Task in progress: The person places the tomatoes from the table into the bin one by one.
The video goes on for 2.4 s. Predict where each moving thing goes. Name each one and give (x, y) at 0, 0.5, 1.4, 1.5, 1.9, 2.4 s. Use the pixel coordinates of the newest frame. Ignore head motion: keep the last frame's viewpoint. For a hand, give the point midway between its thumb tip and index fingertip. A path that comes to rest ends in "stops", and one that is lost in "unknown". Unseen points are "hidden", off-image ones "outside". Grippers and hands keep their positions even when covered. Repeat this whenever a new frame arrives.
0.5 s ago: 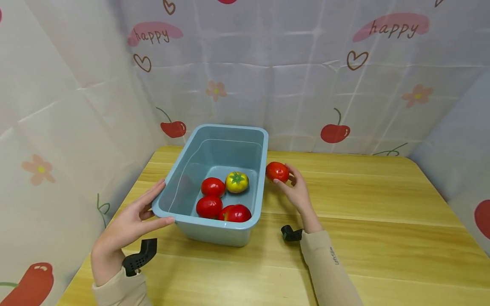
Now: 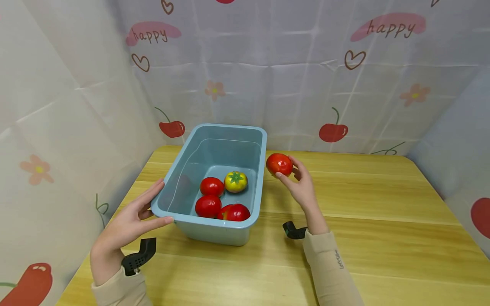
red tomato: (279, 165) (280, 160) (269, 163) (265, 165) (250, 176) (241, 195)
right hand: (285, 165) (287, 160) (277, 164) (273, 166) (258, 177) (250, 192)

